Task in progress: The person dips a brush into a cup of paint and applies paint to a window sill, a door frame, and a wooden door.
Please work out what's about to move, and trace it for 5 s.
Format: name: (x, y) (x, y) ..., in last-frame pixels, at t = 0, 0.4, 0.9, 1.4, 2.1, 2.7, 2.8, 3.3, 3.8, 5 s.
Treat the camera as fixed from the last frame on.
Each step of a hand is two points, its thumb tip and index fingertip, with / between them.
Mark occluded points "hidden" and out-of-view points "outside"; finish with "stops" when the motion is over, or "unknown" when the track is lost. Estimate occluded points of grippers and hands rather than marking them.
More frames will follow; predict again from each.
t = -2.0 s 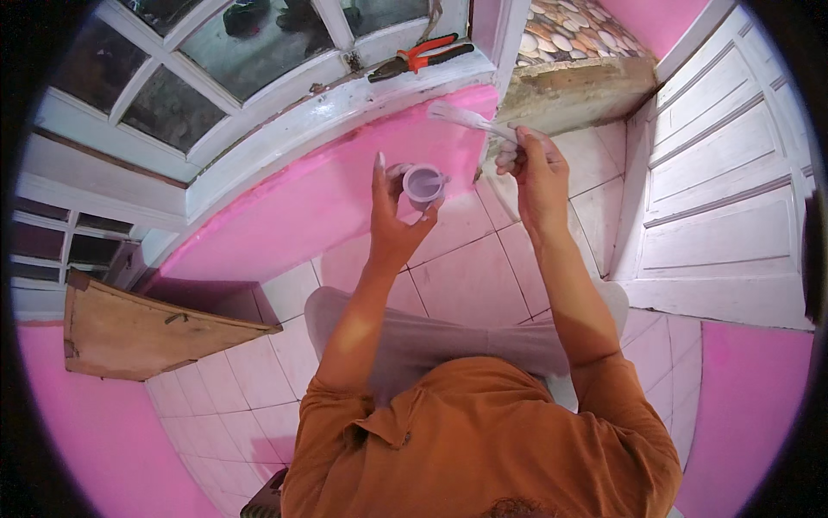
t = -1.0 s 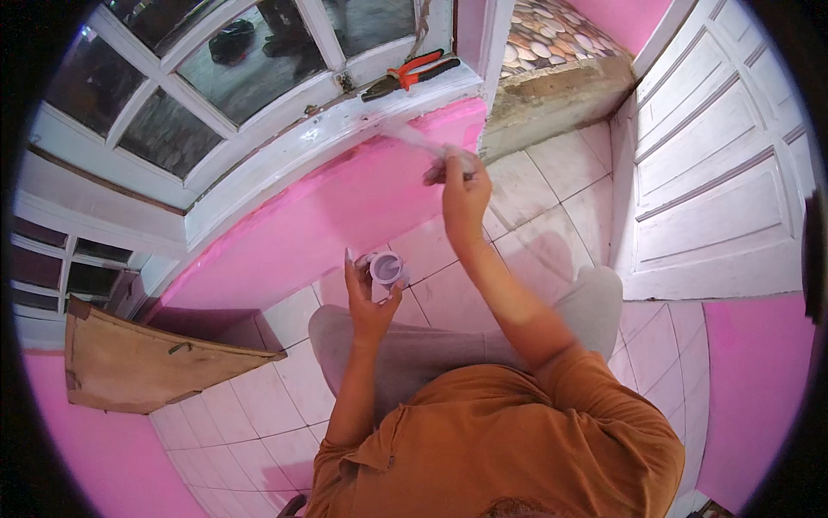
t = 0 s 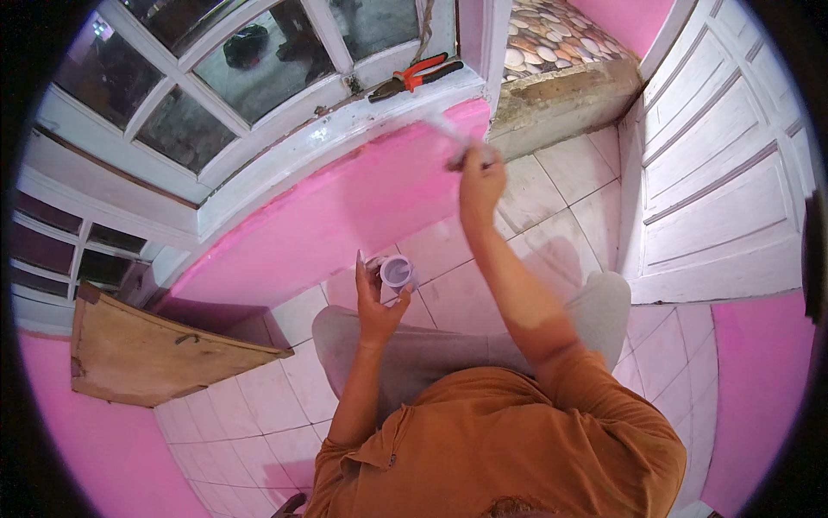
small plastic paint cup: (397, 273) (391, 273) (394, 273) (391, 276) (393, 278) (391, 277) (394, 276) (394, 275) (403, 272) (410, 260)
paint-covered small brush: (459, 137) (488, 121) (407, 150) (461, 124) (476, 121) (479, 122) (507, 111) (526, 72) (525, 103) outside
left hand: (407, 287)/(359, 251) (403, 287)/(354, 253) (404, 287)/(358, 253) (402, 291)/(358, 260) (403, 290)/(363, 262) (401, 290)/(359, 261) (403, 289)/(361, 259) (404, 288)/(362, 257) (413, 285)/(370, 251) (422, 277)/(373, 234)
right hand: (474, 142)/(465, 148) (504, 125)/(497, 126) (423, 163)/(418, 157) (466, 144)/(467, 133) (487, 131)/(486, 127) (498, 130)/(489, 128) (524, 118)/(518, 116) (543, 75)/(532, 74) (545, 107)/(532, 107) outside

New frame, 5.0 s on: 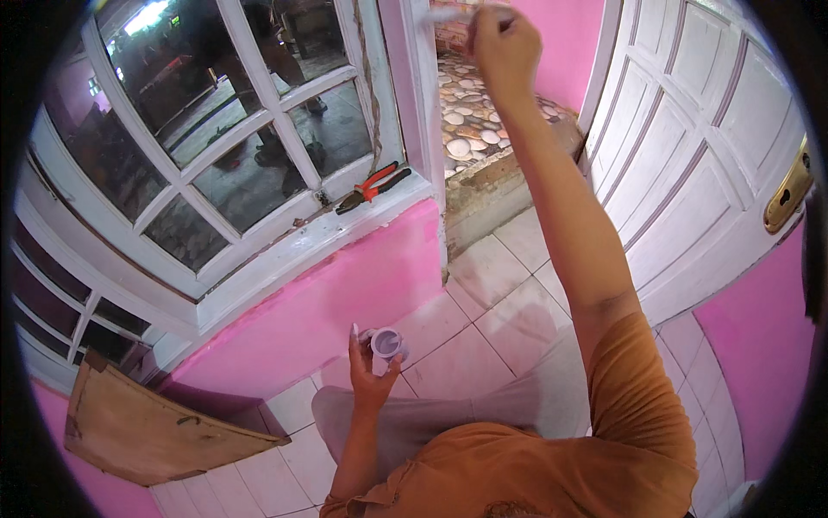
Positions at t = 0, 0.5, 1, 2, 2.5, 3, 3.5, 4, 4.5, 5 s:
small plastic paint cup: (387, 344) (390, 322) (412, 313) (436, 301) (465, 272) (454, 218) (431, 199) (413, 212) (411, 218) (402, 220)
paint-covered small brush: (463, 14) (471, 151) (434, 297) (469, 279) (498, 248) (484, 190) (475, 93) (474, 109) outside outside
left hand: (399, 358)/(353, 325) (401, 335)/(353, 296) (423, 330)/(374, 277) (444, 321)/(401, 268) (474, 291)/(423, 239) (463, 238)/(414, 181) (440, 217)/(391, 167) (424, 227)/(368, 181) (420, 234)/(366, 187) (413, 239)/(361, 191)
right hand: (481, 11)/(481, 25) (493, 152)/(485, 153) (452, 292)/(443, 284) (485, 264)/(476, 268) (523, 225)/(513, 235) (521, 176)/(505, 180) (506, 92)/(494, 91) (497, 101)/(489, 105) outside/(493, 5) outside

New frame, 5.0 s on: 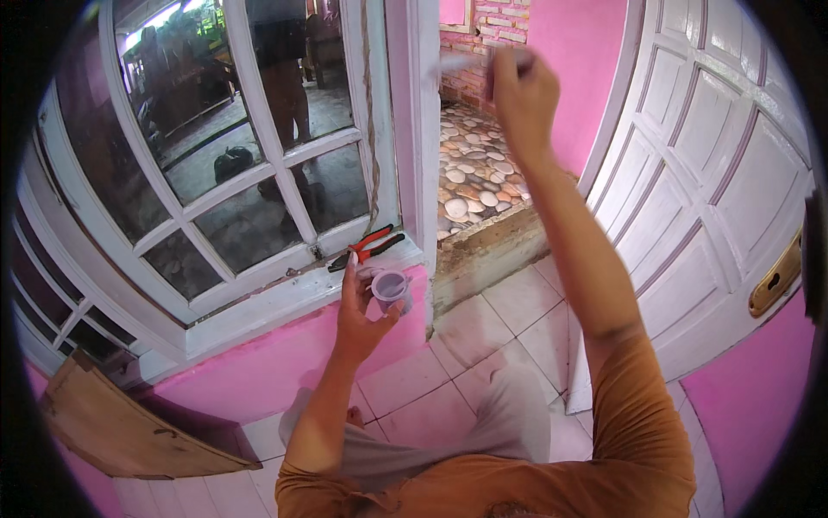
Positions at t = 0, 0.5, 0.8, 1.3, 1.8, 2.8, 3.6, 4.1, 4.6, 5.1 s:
small plastic paint cup: (389, 289) (386, 292) (372, 297) (370, 301) (363, 302) (374, 310) (385, 316) (402, 332) (409, 336) (422, 326)
paint-covered small brush: (474, 61) (455, 153) (464, 271) (463, 266) (468, 291) (451, 314) (444, 316) (486, 302) (502, 276) (474, 302)
left hand: (398, 308)/(353, 255) (392, 309)/(347, 257) (378, 314)/(331, 262) (375, 317)/(329, 264) (369, 316)/(316, 262) (380, 324)/(330, 268) (389, 328)/(344, 273) (412, 344)/(367, 289) (413, 350)/(377, 295) (424, 351)/(390, 290)
right hand: (500, 48)/(495, 70) (481, 162)/(475, 160) (477, 276)/(472, 277) (476, 271)/(470, 270) (480, 295)/(475, 293) (458, 317)/(455, 317) (453, 315)/(449, 316) (493, 302)/(489, 305) (517, 278)/(508, 277) (488, 295)/(486, 291)

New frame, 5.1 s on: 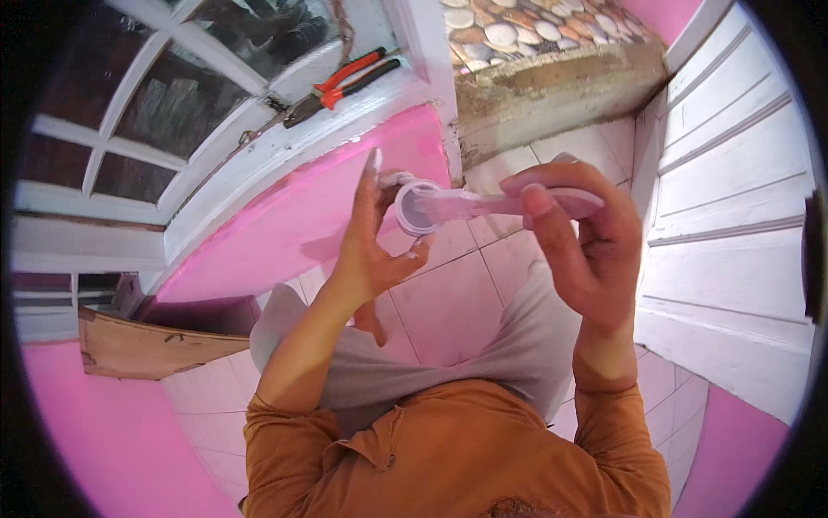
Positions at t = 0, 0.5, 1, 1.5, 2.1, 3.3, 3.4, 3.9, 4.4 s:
small plastic paint cup: (419, 207) (418, 213) (412, 204) (401, 198) (378, 195) (375, 183) (372, 185) (391, 251) (397, 262)
paint-covered small brush: (494, 203) (430, 208) (417, 182) (432, 167) (452, 152) (481, 121) (476, 120) (390, 151) (447, 136)
left hand: (422, 243)/(367, 150) (432, 243)/(373, 143) (427, 237)/(363, 138) (417, 230)/(354, 132) (398, 223)/(329, 135) (388, 206)/(322, 131) (384, 209)/(315, 134) (408, 303)/(337, 177) (415, 311)/(340, 187)
right hand: (527, 194)/(524, 183) (428, 211)/(435, 199) (418, 172)/(415, 161) (444, 132)/(443, 145) (505, 114)/(490, 123) (531, 139)/(516, 138) (526, 139)/(511, 137) (428, 155)/(424, 153) (464, 163)/(467, 153)

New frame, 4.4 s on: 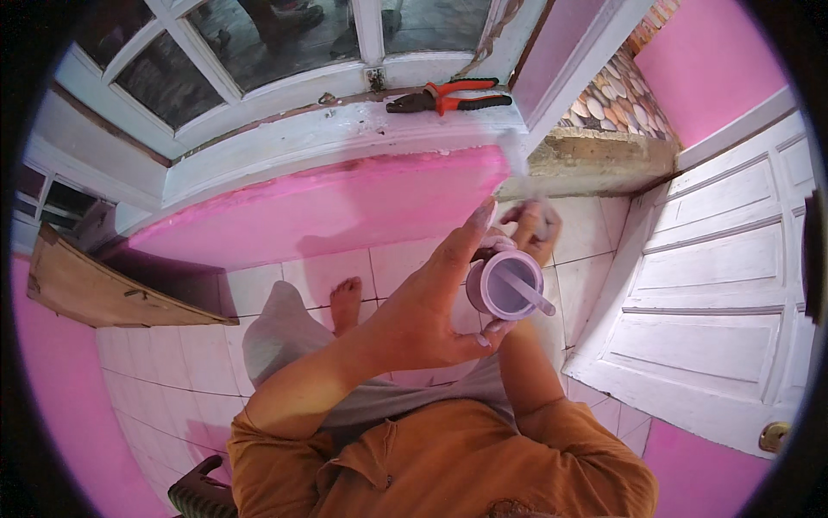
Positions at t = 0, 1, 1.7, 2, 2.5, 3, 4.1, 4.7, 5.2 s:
small plastic paint cup: (506, 284) (517, 297) (500, 291) (495, 287) (515, 282) (513, 259) (503, 243) (503, 238) (506, 231)
paint-covered small brush: (520, 179) (369, 200) (329, 203) (496, 180) (547, 164) (615, 100) hidden outside outside
left hand: (494, 330)/(479, 199) (500, 350)/(482, 215) (488, 352)/(469, 207) (491, 342)/(460, 195) (499, 328)/(481, 185) (501, 304)/(484, 162) (492, 287)/(472, 153) (500, 277)/(474, 136) (508, 273)/(482, 137)
right hand: (530, 207)/(530, 199) (387, 237)/(391, 217) (344, 235)/(340, 215) (500, 210)/(501, 197) (557, 197)/(567, 182) (610, 140)/(620, 119) (725, 25)/(726, 21) unknown

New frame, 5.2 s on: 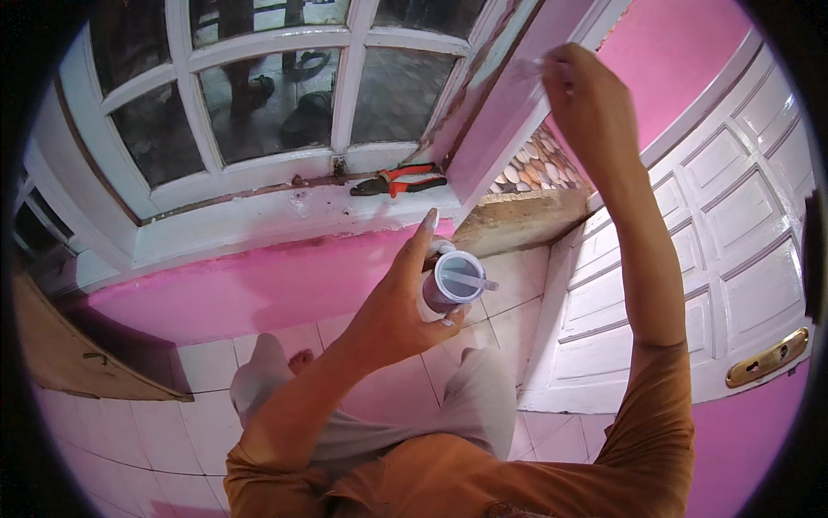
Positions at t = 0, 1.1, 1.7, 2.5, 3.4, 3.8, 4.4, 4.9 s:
small plastic paint cup: (454, 282) (429, 275) (430, 282) (409, 275) (259, 261) (150, 301) (114, 303) (103, 334)
paint-covered small brush: (541, 67) (496, 268) (468, 270) (463, 244) (340, 175) (232, 199) (280, 181) (169, 215)
left hand: (460, 313)/(431, 216) (434, 299)/(405, 208) (435, 312)/(411, 218) (420, 300)/(378, 209) (278, 281)/(210, 218) (164, 306)/(101, 283) (128, 310)/(71, 291) (115, 338)/(60, 329)
right hand: (547, 63)/(557, 66) (523, 261)/(517, 257) (480, 258)/(473, 254) (494, 211)/(489, 223) (377, 143)/(365, 155) (228, 177)/(237, 176) (267, 151)/(292, 149) (165, 185)/(185, 181)

